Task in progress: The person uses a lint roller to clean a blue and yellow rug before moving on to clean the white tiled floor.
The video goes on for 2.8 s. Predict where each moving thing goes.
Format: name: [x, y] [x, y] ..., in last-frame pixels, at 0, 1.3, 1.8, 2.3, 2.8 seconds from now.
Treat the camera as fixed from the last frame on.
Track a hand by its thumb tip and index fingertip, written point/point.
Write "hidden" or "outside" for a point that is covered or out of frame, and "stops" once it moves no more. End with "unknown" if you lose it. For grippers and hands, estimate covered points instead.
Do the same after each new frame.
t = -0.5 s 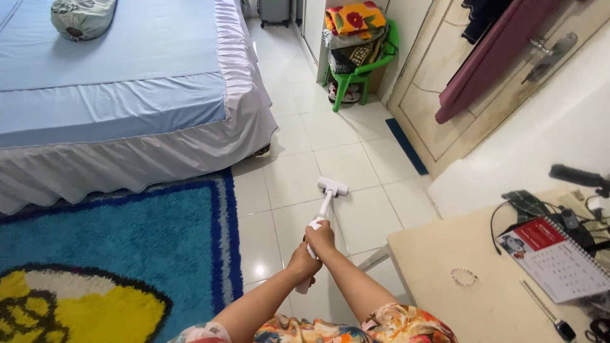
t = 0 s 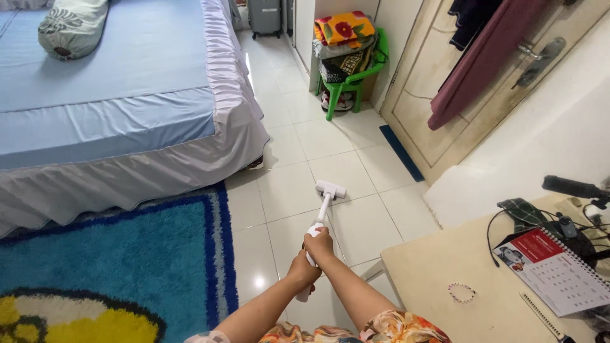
white stick vacuum cleaner: [321, 215] [297, 229] [303, 220] [324, 191] [337, 173]
left hand: [322, 267]/[311, 256] [292, 264]/[292, 252] [294, 257]/[294, 248] [315, 229]/[314, 216] [335, 209]/[326, 203]
right hand: [307, 234]/[318, 228] [289, 228]/[293, 231] [290, 221]/[299, 220] [310, 199]/[322, 196] [324, 188]/[334, 185]

